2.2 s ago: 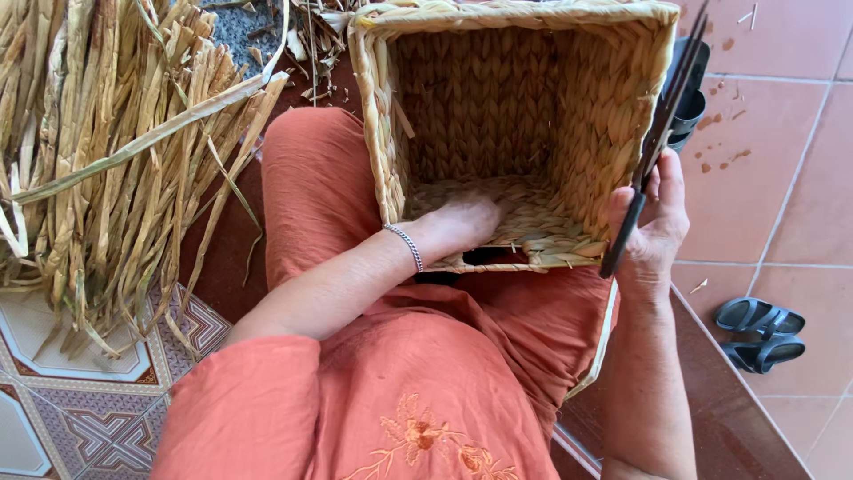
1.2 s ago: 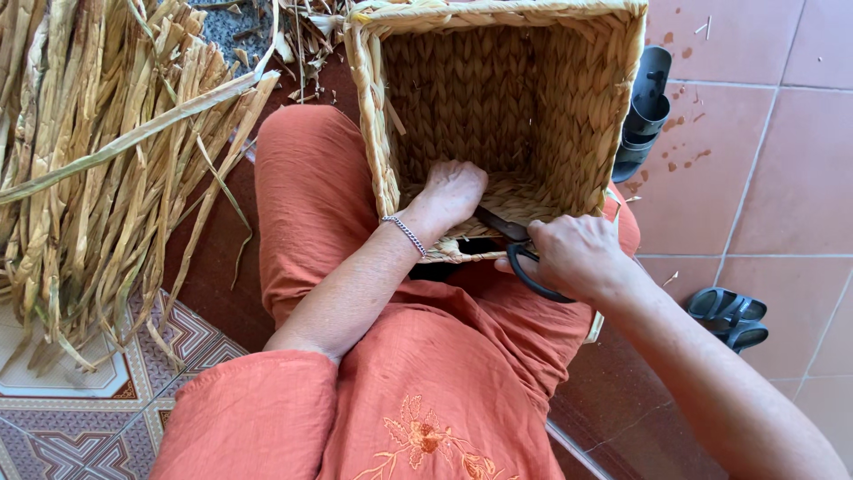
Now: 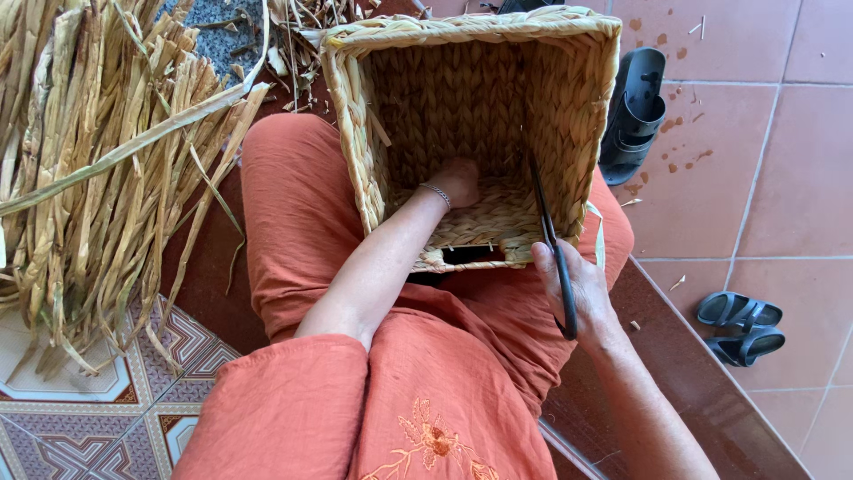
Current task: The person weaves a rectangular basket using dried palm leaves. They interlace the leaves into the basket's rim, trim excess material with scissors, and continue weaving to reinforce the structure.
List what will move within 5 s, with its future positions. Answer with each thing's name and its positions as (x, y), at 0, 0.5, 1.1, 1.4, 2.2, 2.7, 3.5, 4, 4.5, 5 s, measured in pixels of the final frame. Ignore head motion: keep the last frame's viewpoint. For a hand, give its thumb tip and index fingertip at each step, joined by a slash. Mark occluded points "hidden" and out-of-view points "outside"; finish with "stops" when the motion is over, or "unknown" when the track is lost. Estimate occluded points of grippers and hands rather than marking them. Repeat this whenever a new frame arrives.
square woven basket: (473, 137) (489, 140) (484, 124) (482, 118) (482, 119) (476, 117) (466, 101) (466, 80) (471, 83) (507, 105)
black-handled scissors: (553, 247) (546, 254) (491, 269) (463, 257) (462, 256) (453, 251) (496, 248) (537, 208) (539, 205) (614, 171)
left hand: (470, 192)/(469, 187) (411, 180)/(407, 180) (405, 194)/(411, 192) (414, 189)/(417, 188) (413, 192)/(416, 188) (411, 193)/(416, 192) (412, 176)/(416, 170) (436, 97)/(449, 100) outside (354, 127)/(335, 98)
right hand: (538, 245)/(544, 258) (525, 260)/(545, 252) (477, 305)/(499, 240) (445, 288)/(465, 233) (437, 301)/(458, 232) (443, 270)/(449, 231) (480, 258)/(489, 226) (541, 199)/(523, 222) (539, 216)/(541, 181) (595, 201)/(629, 152)

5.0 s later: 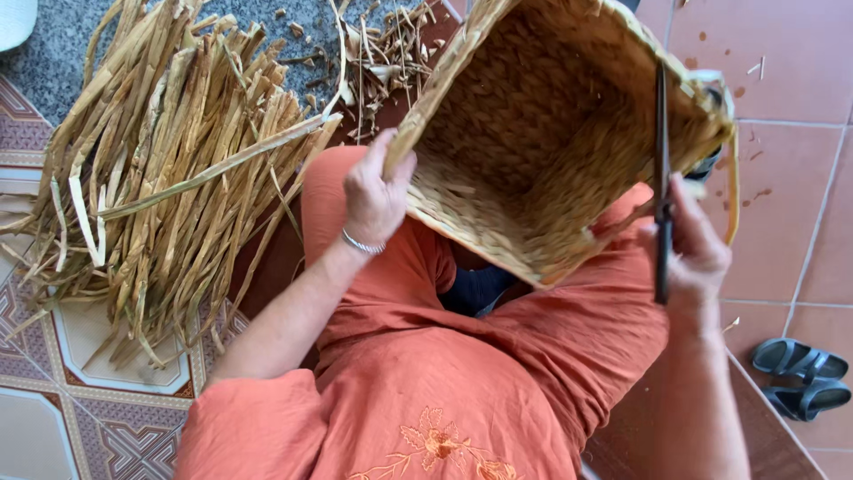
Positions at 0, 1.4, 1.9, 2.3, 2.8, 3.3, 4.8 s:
square woven basket: (553, 131) (575, 195) (574, 191) (577, 192) (567, 194) (567, 194) (536, 160)
black-handled scissors: (662, 193) (542, 318) (519, 301) (537, 307) (641, 393) (625, 401) (624, 359)
left hand: (414, 151)/(399, 126) (447, 286)/(425, 234) (444, 282)/(423, 231) (444, 277)/(425, 229) (434, 266)/(423, 222) (436, 266)/(422, 219) (410, 204)/(393, 156)
right hand: (643, 222)/(679, 175) (534, 351)/(549, 299) (512, 331)/(525, 282) (527, 324)/(542, 288) (634, 429)/(651, 374) (609, 431)/(631, 378) (622, 400)/(639, 339)

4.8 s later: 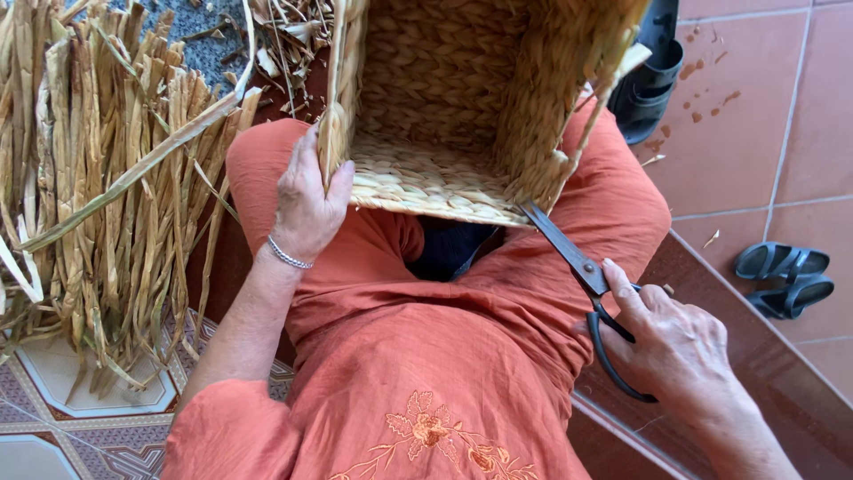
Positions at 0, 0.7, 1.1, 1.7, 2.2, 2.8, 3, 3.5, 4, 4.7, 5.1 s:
square woven basket: (473, 91) (451, 58) (449, 54) (459, 31) (438, 6) (433, 9) (457, 3) outside outside (429, 60) (493, 51)
black-handled scissors: (594, 285) (628, 263) (617, 245) (589, 216) (668, 236) (562, 257) (526, 236) (680, 244) (624, 277) (653, 277) (653, 277)
left hand: (350, 163)/(319, 112) (501, 185)/(501, 179) (513, 171)/(512, 166) (508, 162)/(521, 157) (399, 51)/(424, 30) (330, 136)/(336, 151) (350, 130)/(359, 137) (474, 126)/(461, 99) (530, 111)/(547, 64) (440, 213)/(478, 180) (413, 186)/(456, 176)
right hand: (596, 325)/(608, 262) (621, 305)/(644, 236) (631, 289)/(639, 225) (618, 239)/(634, 199) (665, 271)/(695, 209) (582, 283)/(581, 236) (548, 254)/(537, 213) (686, 254)/(660, 263) (620, 259)/(630, 266) (706, 158)/(711, 140) (634, 106)/(632, 91)

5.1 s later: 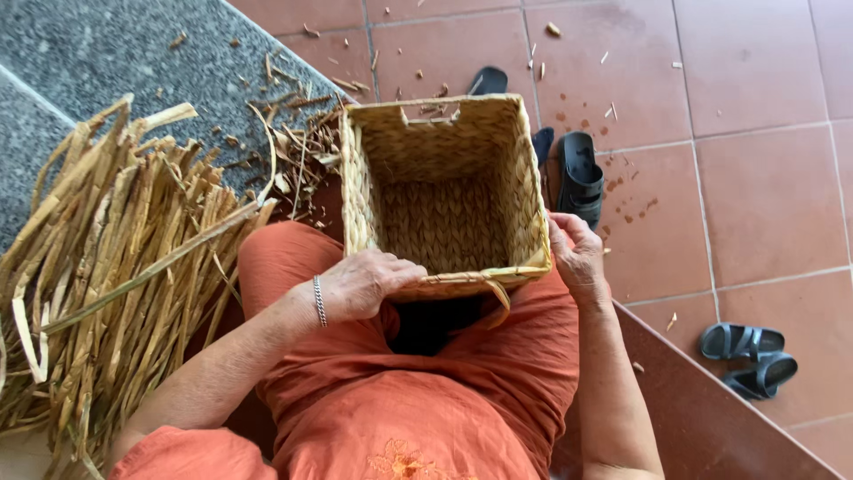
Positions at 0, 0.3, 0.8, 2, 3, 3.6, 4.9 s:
square woven basket: (444, 193) (435, 194) (441, 187) (428, 186) stops
long dried leaf strip: hidden (556, 243) (550, 304) (476, 309) (347, 185) (414, 163) (479, 127)
left hand: (391, 286)/(423, 275) (376, 287)/(405, 278) (351, 251)/(375, 244) (480, 253)/(479, 254) (282, 121)/(230, 73) (413, 199)/(423, 216) (472, 261)/(476, 250)
right hand: (549, 226)/(546, 217) (580, 248)/(585, 256) (563, 327)/(574, 331) (505, 302)/(483, 307) (489, 265)/(513, 219) (489, 261)/(502, 251) (488, 268)/(492, 259)

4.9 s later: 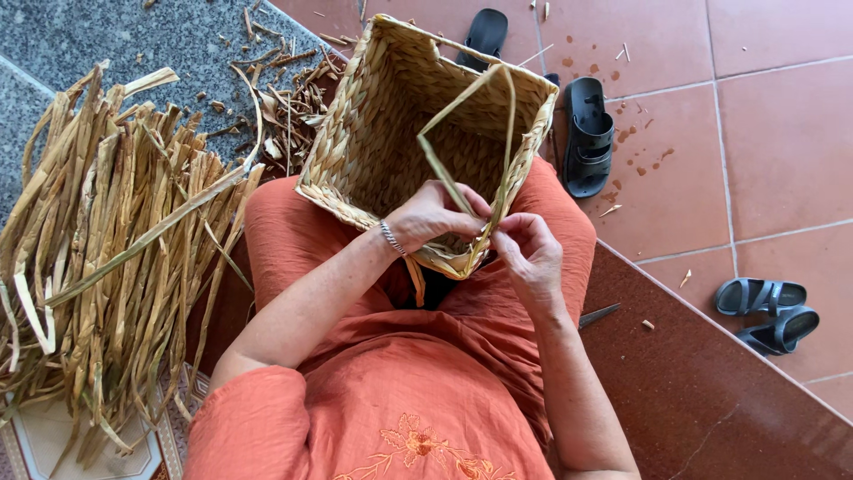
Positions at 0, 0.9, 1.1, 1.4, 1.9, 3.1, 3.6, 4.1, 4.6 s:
long dried leaf strip: (486, 76) (570, 297) (564, 307) (526, 264) (543, 301) (450, 195) (338, 152) (328, 150) (410, 161)
left hand: (480, 226)/(484, 214) (474, 225)/(479, 215) (475, 225)/(479, 221) (495, 237)/(486, 221) (480, 234)/(489, 203) (415, 163)/(431, 161) (279, 105)/(232, 75) (249, 102)/(242, 101) (449, 207)/(452, 204)
right hand: (498, 233)/(502, 223) (658, 373)/(659, 377) (651, 388)/(654, 383) (551, 268)/(548, 256) (494, 254)/(505, 268) (491, 222)/(484, 210) (490, 228)/(483, 206) (485, 243)/(512, 190) (481, 235)/(502, 218)

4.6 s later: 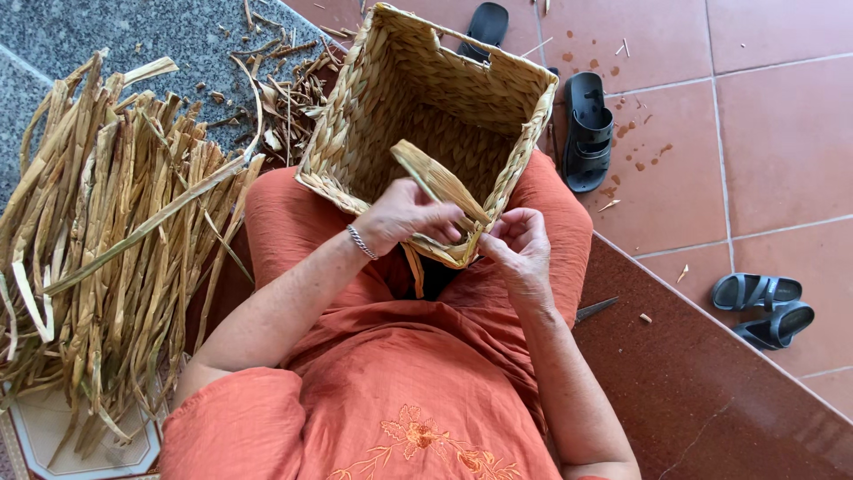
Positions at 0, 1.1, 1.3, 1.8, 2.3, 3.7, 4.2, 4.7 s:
long dried leaf strip: (413, 160) (457, 149) (484, 134) (567, 317) (517, 260) (467, 271) (334, 138) (360, 140)
left hand: (451, 206)/(454, 204) (476, 227)/(477, 209) (484, 221)/(479, 218) (481, 240)/(478, 222) (490, 248)/(478, 245) (469, 220)/(468, 232) (308, 102)/(327, 111) (304, 116)/(279, 61)
right hand: (483, 235)/(504, 218) (486, 244)/(490, 244) (512, 259)/(513, 258) (657, 397)/(656, 401) (525, 266)/(531, 257) (490, 237)/(478, 214) (484, 239)/(479, 222) (483, 243)/(510, 202)

